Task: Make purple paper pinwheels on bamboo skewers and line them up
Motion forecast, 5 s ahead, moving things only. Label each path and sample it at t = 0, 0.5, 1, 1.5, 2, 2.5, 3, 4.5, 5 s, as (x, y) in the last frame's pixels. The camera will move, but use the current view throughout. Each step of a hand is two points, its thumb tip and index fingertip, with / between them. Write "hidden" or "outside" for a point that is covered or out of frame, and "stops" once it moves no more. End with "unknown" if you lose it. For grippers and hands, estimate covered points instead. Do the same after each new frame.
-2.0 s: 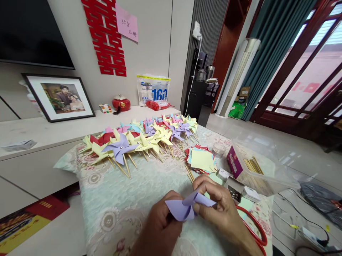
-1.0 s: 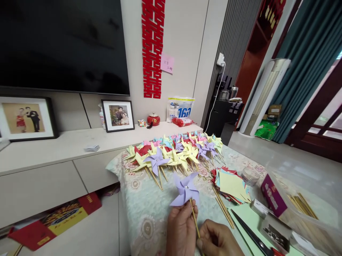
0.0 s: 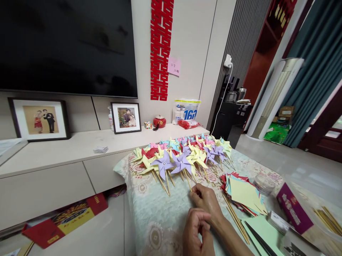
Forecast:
purple paper pinwheel on bamboo skewer: (182, 164) (179, 163) (179, 163) (179, 164) (174, 165) (167, 169) (169, 167) (194, 158) (195, 158)
left hand: (208, 225)/(212, 221) (212, 231)/(215, 222) (212, 231)/(215, 223) (211, 234)/(214, 223) (211, 235)/(215, 222) unknown
right hand: (193, 192)/(193, 198) (190, 191)/(189, 195) (188, 190)/(188, 194) (188, 193)/(188, 193) (186, 195)/(186, 194) (183, 200)/(181, 198) (184, 199)/(182, 195) (206, 185)/(204, 181) (230, 191)/(226, 187)

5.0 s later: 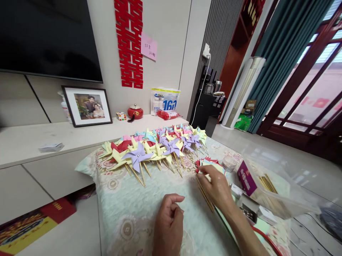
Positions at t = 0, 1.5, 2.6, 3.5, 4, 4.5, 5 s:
yellow paper square: (216, 167) (213, 170) (228, 174) (193, 216) (192, 220) (190, 223) (190, 226)
left hand: (182, 207)/(182, 201) (186, 213)/(186, 206) (188, 215)/(188, 208) (169, 236)/(182, 205) (179, 238)/(192, 219) (179, 234)/(184, 219) (177, 230)/(183, 217)
right hand: (201, 174)/(198, 171) (216, 176)/(211, 171) (233, 170)/(229, 169) (209, 225)/(200, 224) (206, 236)/(197, 232) (202, 232)/(192, 214) (202, 233)/(191, 220)

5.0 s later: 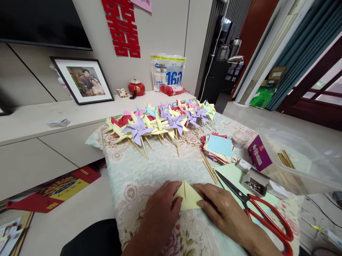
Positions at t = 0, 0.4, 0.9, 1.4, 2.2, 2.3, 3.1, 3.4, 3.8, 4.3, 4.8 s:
yellow paper square: (188, 196) (186, 197) (186, 197) (186, 196) (183, 197) (183, 198) (185, 199) (185, 198) (184, 195) (186, 186) (180, 192)
left hand: (176, 197)/(183, 186) (174, 198)/(182, 184) (176, 198)/(185, 198) (186, 224)/(189, 204) (188, 235)/(192, 214) (188, 236)/(191, 214) (173, 223)/(182, 213) (173, 214)/(180, 219) (163, 205)/(175, 192) (187, 195)/(184, 186) (179, 192)/(175, 195)
right hand: (201, 202)/(191, 190) (202, 201)/(189, 192) (201, 204)/(194, 203) (202, 201)/(194, 199) (201, 222)/(188, 210) (202, 223)/(190, 211) (206, 196)/(200, 186) (193, 193)/(194, 186) (190, 196)/(203, 199) (190, 192)/(195, 194) (204, 188)/(205, 168)

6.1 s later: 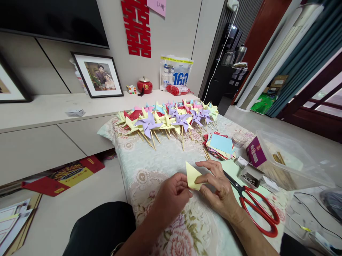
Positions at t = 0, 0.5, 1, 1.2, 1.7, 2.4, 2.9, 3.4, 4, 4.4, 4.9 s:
yellow paper square: (193, 176) (194, 177) (193, 177) (192, 177) (192, 180) (190, 178) (190, 181) stops
left hand: (193, 192)/(194, 186) (194, 186)/(192, 187) (194, 186)/(193, 187) (190, 184)/(195, 186) (190, 186)/(192, 191) (189, 180)/(191, 181) (188, 180)/(186, 175) (182, 180)/(184, 172) (185, 180)/(186, 182) stops
right hand: (201, 183)/(196, 185) (198, 183)/(198, 186) (199, 182)/(196, 186) (198, 183)/(195, 187) (196, 184)/(198, 190) (198, 179)/(198, 175) (198, 179)/(196, 171) (196, 181)/(192, 172) (198, 189)/(189, 185) (198, 197)/(187, 190) (199, 200)/(188, 192)

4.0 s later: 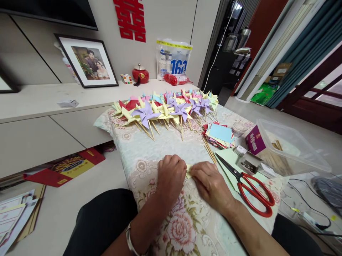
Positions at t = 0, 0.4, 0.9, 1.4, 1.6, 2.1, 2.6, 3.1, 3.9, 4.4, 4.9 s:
left hand: (184, 168)/(185, 170) (183, 168)/(185, 170) (184, 167)/(184, 170) (185, 169)/(185, 170) (184, 171)/(185, 170) (186, 175)/(185, 169) (185, 178)/(186, 169) (188, 195)/(191, 177) (184, 193)/(188, 178) (184, 193)/(189, 178) (185, 194)/(191, 178)
right hand: (197, 176)/(187, 173) (197, 183)/(186, 177) (198, 186)/(187, 179) (199, 187)/(188, 180) (200, 185)/(189, 178) (199, 187)/(190, 177) (204, 182)/(196, 172) (202, 185)/(192, 175) (206, 181)/(197, 175) stops

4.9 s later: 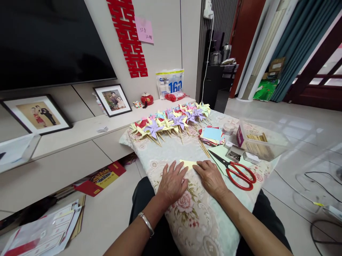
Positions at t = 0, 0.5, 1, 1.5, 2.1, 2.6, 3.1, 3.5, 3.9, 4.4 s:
yellow paper square: (189, 164) (188, 165) (185, 164) (183, 167) (180, 178) (183, 182) (183, 183) (187, 182) (183, 170) (181, 164)
left hand: (184, 179)/(188, 169) (184, 179)/(187, 169) (183, 179)/(185, 166) (177, 175)/(176, 161) (182, 180)/(181, 183) (186, 186)/(186, 191) (183, 188)/(181, 194) (183, 184)/(180, 191) (185, 171)/(184, 171) (185, 167)/(184, 167)
right hand: (200, 171)/(192, 166) (202, 171)/(195, 166) (192, 170)/(187, 165) (195, 166)/(187, 158) (186, 180)/(185, 175) (186, 182)/(190, 188) (188, 182)/(191, 187) (190, 179)/(193, 184) (188, 166)/(191, 172) (189, 164)/(188, 166)

